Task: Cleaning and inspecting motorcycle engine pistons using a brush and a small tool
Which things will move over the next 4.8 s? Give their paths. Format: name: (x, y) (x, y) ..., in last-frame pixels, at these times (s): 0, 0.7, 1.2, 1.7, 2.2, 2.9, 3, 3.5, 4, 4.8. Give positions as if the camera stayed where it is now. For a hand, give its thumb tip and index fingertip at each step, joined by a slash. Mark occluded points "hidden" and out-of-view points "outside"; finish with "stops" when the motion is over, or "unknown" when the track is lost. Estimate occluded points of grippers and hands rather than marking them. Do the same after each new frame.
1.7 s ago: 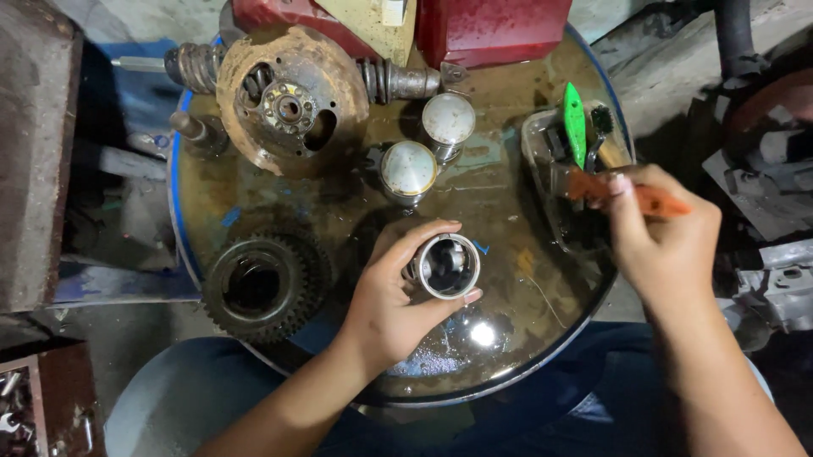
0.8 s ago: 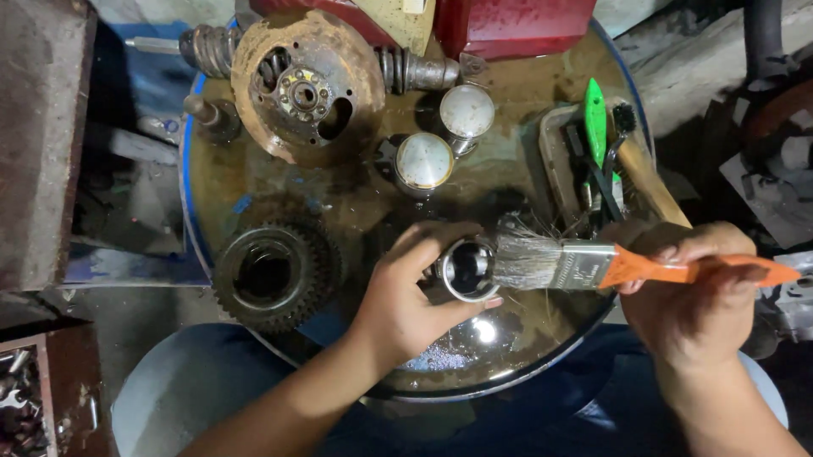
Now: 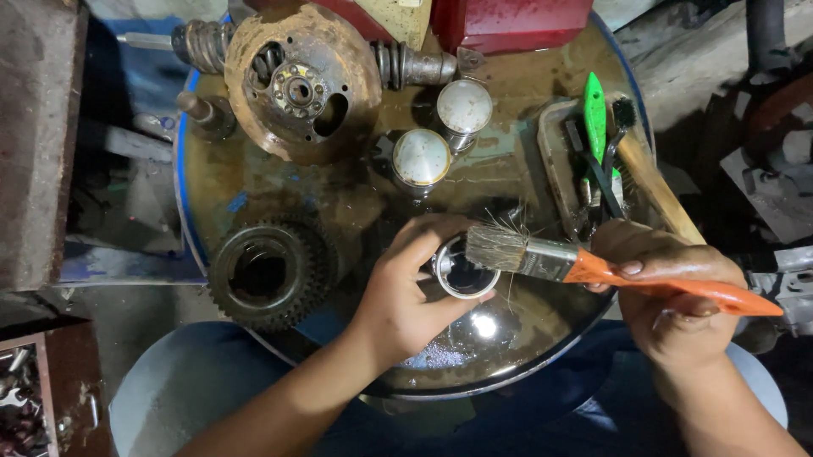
silver metal piston: (462, 269) (470, 273) (471, 270) (465, 269) (467, 265) (470, 276) (472, 276) (474, 282) (484, 292) (489, 298)
orange-handled paintbrush: (612, 272) (625, 286) (659, 221) (627, 193) (634, 196) (612, 269) (612, 271) (572, 287) (552, 324) (548, 330)
left hand: (489, 294)/(476, 229) (492, 298)/(480, 235) (494, 302)/(481, 236) (488, 296)/(474, 232) (491, 299)/(477, 230) (499, 305)/(483, 242) (499, 305)/(483, 239) (488, 302)/(479, 240) (487, 323)/(491, 255) (502, 325)/(497, 261)
right hand: (701, 309)/(621, 274) (716, 331)/(625, 281) (800, 237)/(730, 214) (660, 181)/(638, 182) (730, 168)/(660, 185) (710, 297)/(630, 264) (715, 292)/(618, 267) (605, 300)/(574, 271) (531, 362)/(539, 310) (518, 371)/(526, 318)

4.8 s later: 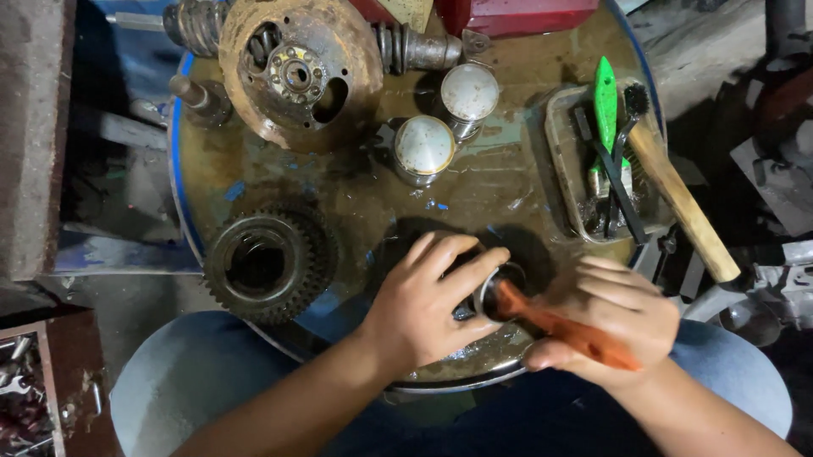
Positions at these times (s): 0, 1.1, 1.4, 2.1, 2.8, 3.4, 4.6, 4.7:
silver metal piston: (493, 291) (493, 292) (496, 295) (490, 291) (484, 271) (478, 271) stops
orange-handled paintbrush: (554, 325) (550, 327) (567, 325) (571, 298) (543, 314) (541, 319) (557, 324) (536, 314)
left hand: (506, 319)/(502, 253) (497, 318)/(506, 254) (503, 320)/(508, 258) (493, 310)/(498, 254) (479, 293)/(496, 263) (461, 287)/(481, 233) (470, 280)/(487, 238) (471, 283)/(485, 238)
right hand: (523, 366)/(531, 312) (520, 354)/(538, 311) (558, 354)/(548, 311) (590, 289)/(554, 284) (542, 319)/(524, 304) (550, 352)/(526, 306) (559, 353)/(525, 304) (531, 328)/(506, 299)

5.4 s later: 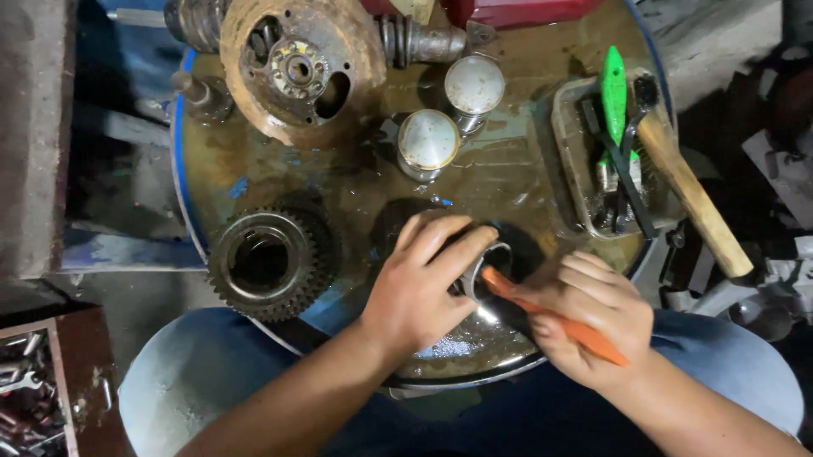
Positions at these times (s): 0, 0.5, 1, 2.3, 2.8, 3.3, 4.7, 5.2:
orange-handled paintbrush: (541, 312) (576, 289) (548, 306) (567, 300) (553, 309) (565, 304) (570, 297) (553, 313)
left hand: (471, 285)/(489, 233) (489, 282)/(497, 241) (485, 295)/(489, 235) (489, 292)/(494, 236) (489, 289)/(492, 233) (481, 290)/(495, 235) (473, 287)/(497, 237) (500, 289)/(496, 236)
right hand: (540, 325)/(516, 295) (593, 277)/(551, 278) (548, 313)/(516, 284) (576, 305)/(538, 287) (554, 314)/(519, 290) (572, 311)/(537, 288) (581, 297)/(544, 287) (552, 324)/(519, 301)

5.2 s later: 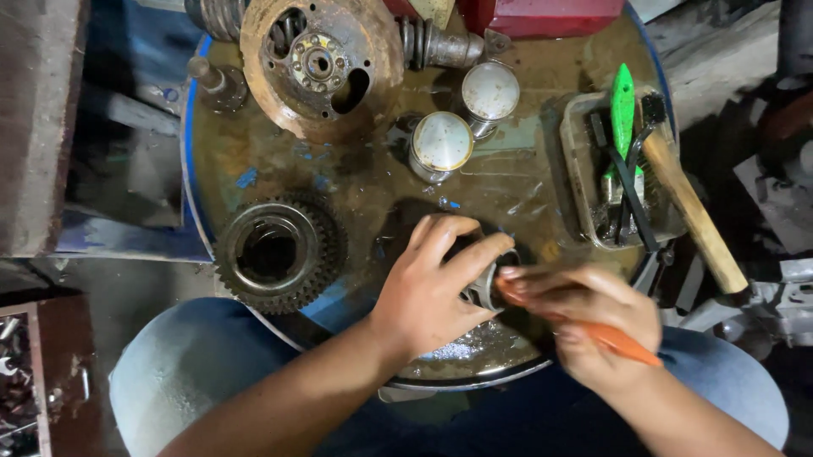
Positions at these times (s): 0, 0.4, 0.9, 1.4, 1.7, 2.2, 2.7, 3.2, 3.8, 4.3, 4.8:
orange-handled paintbrush: (564, 319) (558, 313) (582, 314) (558, 317) (573, 312) (556, 307) (586, 298) (558, 298) (576, 309) (551, 324) (564, 298)
left hand: (505, 294)/(506, 241) (494, 289)/(501, 236) (488, 289)/(505, 242) (487, 297)/(502, 238) (488, 295)/(503, 237) (487, 294)/(497, 232) (485, 278)/(491, 228) (487, 289)/(495, 231) (483, 291)/(501, 238) (476, 287)/(496, 237) (500, 294)/(500, 239)
right hand: (564, 329)/(528, 306) (555, 319)/(525, 302) (588, 318)/(547, 302) (551, 322)/(523, 304) (573, 318)/(541, 303) (553, 311)/(527, 298) (600, 302)/(563, 286) (556, 303)/(525, 287) (578, 313)/(542, 292) (548, 340)/(514, 312) (567, 299)/(535, 297)

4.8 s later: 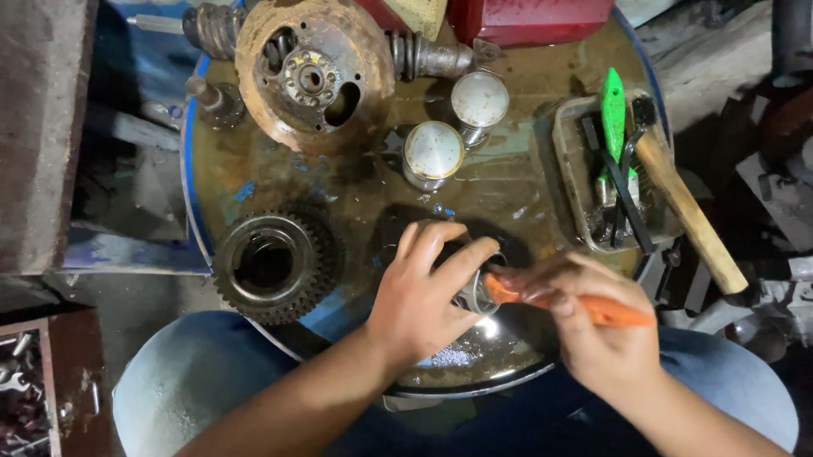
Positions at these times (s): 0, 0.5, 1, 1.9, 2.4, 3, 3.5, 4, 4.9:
orange-handled paintbrush: (556, 302) (542, 351) (563, 281) (561, 299) (557, 286) (548, 301) (540, 334) (560, 290) (559, 290)
left hand: (496, 299)/(493, 244) (467, 292)/(493, 242) (491, 298)/(495, 245) (487, 297)/(496, 245) (488, 295)/(488, 244) (492, 288)/(488, 240) (467, 290)/(493, 241) (484, 295)/(493, 240) (494, 292)/(495, 244)
right hand: (558, 303)/(529, 302) (520, 365)/(501, 327) (577, 272)/(556, 279) (558, 300)/(535, 299) (566, 281)/(553, 283) (544, 301)/(524, 303) (526, 349)/(505, 316) (574, 286)/(545, 288) (568, 285)/(542, 281)

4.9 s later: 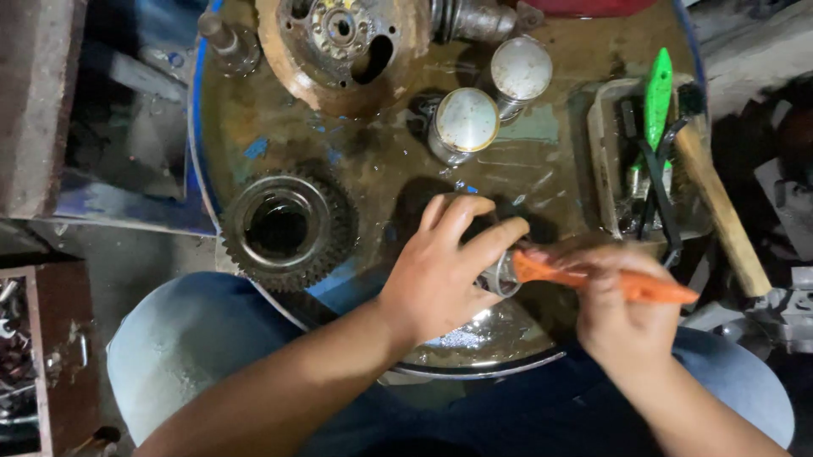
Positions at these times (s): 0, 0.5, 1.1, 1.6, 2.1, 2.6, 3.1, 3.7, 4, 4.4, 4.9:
orange-handled paintbrush: (587, 279) (577, 298) (561, 326) (577, 292) (583, 292) (579, 293) (583, 295) (572, 306) (590, 309) (590, 306) (596, 301)
left hand: (513, 276)/(522, 226) (489, 282)/(517, 223) (476, 271)/(519, 221) (505, 284)/(517, 221) (507, 274)/(517, 219) (505, 282)/(514, 217) (504, 283)/(516, 221) (492, 277)/(513, 220) (499, 281)/(516, 224) (495, 287)/(520, 227) (507, 275)/(517, 221)
right hand: (600, 274)/(567, 268) (583, 300)/(547, 290) (550, 335)/(528, 304) (569, 288)/(541, 281) (580, 289)/(548, 279) (576, 292)/(546, 282) (580, 296)/(541, 275) (567, 318)/(535, 296) (586, 323)/(546, 298) (590, 313)/(541, 284) (607, 307)/(567, 289)

